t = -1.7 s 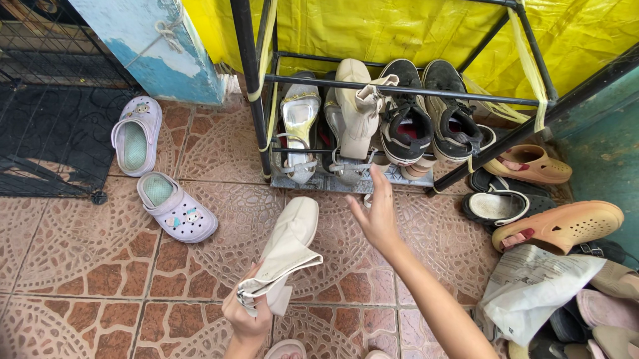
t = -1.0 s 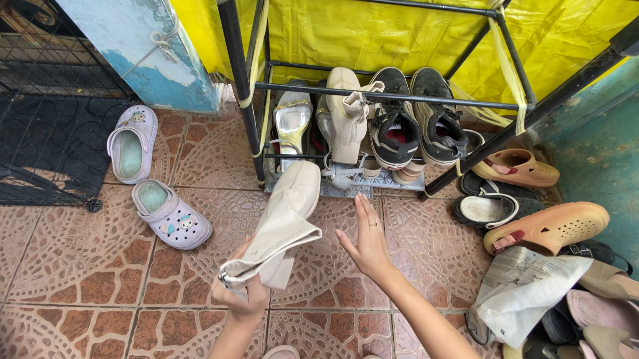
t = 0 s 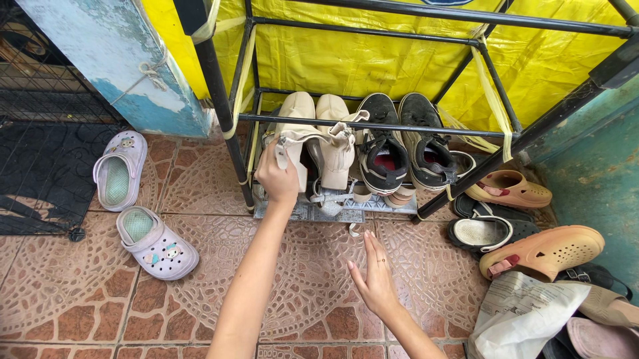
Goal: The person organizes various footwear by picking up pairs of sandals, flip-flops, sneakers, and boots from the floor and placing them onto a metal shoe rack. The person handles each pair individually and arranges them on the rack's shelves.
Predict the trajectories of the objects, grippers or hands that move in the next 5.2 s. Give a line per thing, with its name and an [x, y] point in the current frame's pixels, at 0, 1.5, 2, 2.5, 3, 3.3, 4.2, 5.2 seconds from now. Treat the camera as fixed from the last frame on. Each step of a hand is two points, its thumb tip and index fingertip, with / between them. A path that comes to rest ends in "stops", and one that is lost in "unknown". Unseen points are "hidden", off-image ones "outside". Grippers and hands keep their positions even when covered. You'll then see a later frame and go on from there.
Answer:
tan pointed knit mule: [609, 307] [609, 307] [609, 307] [609, 307] [609, 307] [622, 308] outside [351, 274]
tan pointed knit mule: outside outside outside outside outside outside outside [376, 275]
left hand: [280, 147]/[277, 138] [339, 185]/[302, 171] [435, 280]/[440, 247] [412, 288]/[418, 258] [401, 285]/[404, 255] [402, 285]/[404, 255] [428, 296]/[425, 253] [348, 331]/[341, 289]
right hand: [351, 264]/[368, 234] [438, 284]/[469, 265] [540, 319]/[591, 320] [583, 310]/[634, 321] [599, 300]/[636, 317] [602, 306]/[629, 322] outside [345, 306]/[351, 305]

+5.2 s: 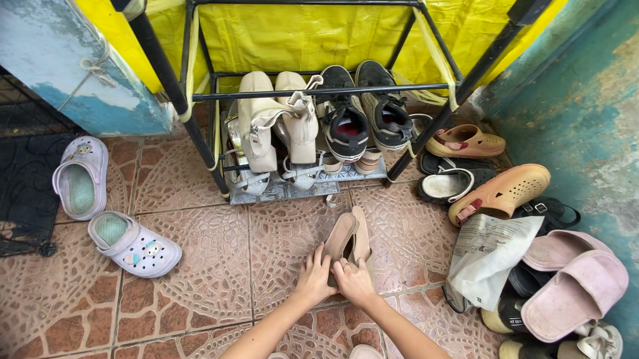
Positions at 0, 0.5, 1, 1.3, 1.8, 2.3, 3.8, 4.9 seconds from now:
tan pointed knit mule: [336, 244] [328, 242] [321, 241] [320, 240] [318, 238] [328, 241] [289, 275] [295, 261]
tan pointed knit mule: [360, 242] [359, 240] [358, 239] [358, 234] [349, 253] [338, 274] [330, 252] [382, 229]
left hand: [339, 293]/[328, 256] [328, 287]/[319, 257] [329, 281]/[315, 259] [329, 277]/[312, 256] [326, 273]/[311, 251] [311, 271]/[318, 243] [322, 331]/[315, 306] [313, 318]/[312, 300]
right hand: [333, 271]/[338, 269] [329, 267]/[337, 267] [328, 267]/[332, 257] [343, 261]/[353, 242] [349, 262]/[357, 248] [339, 288]/[347, 284] [339, 295]/[337, 270] [384, 283]/[388, 264]

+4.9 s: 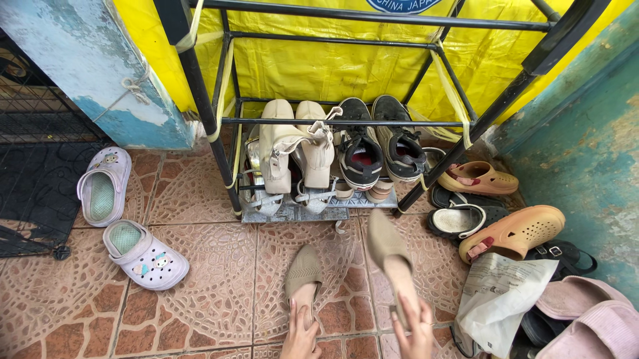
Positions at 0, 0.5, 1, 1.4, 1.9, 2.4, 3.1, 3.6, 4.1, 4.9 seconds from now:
tan pointed knit mule: [303, 284] [303, 284] [304, 280] [305, 275] [304, 276] [310, 286] [360, 216] [357, 138] [359, 133] [366, 136]
tan pointed knit mule: [392, 259] [426, 194] [409, 134] [402, 124] [398, 124] [403, 130] stops
left hand: [316, 345]/[316, 326] [318, 320]/[319, 319] [324, 301]/[321, 299] [319, 292]/[318, 290] [321, 297]/[321, 293] [323, 333]/[325, 325] [365, 310]/[371, 273] [371, 206]/[375, 175] [375, 177]/[376, 151] [445, 271]/[454, 228]
right hand: [392, 315]/[398, 296] [427, 247]/[437, 224] [411, 172]/[420, 150] [404, 147]/[412, 131] [398, 148]/[420, 130] [382, 255]/[412, 223] [394, 286]/[425, 260] [402, 289]/[430, 265] [407, 300]/[434, 277] [459, 310]/[500, 303]

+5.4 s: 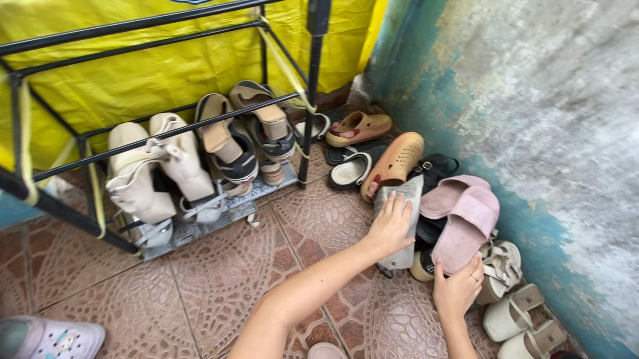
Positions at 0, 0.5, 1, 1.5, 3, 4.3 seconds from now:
pink slide sandal: [449, 195] [449, 195] [450, 194] [451, 192] [238, 267] [220, 286]
pink slide sandal: [465, 229] [471, 226] [474, 223] [475, 221] [303, 236] [268, 188]
left hand: [411, 242]/[408, 201] [439, 232]/[432, 199] [442, 222]/[423, 193] [441, 226]/[420, 196] [243, 314]/[202, 288] [234, 328]/[189, 313]
right hand: [439, 261]/[478, 255] [436, 258]/[482, 256] [429, 251]/[476, 256] [429, 249]/[478, 255] [307, 288]/[331, 249] [302, 238]/[316, 195]

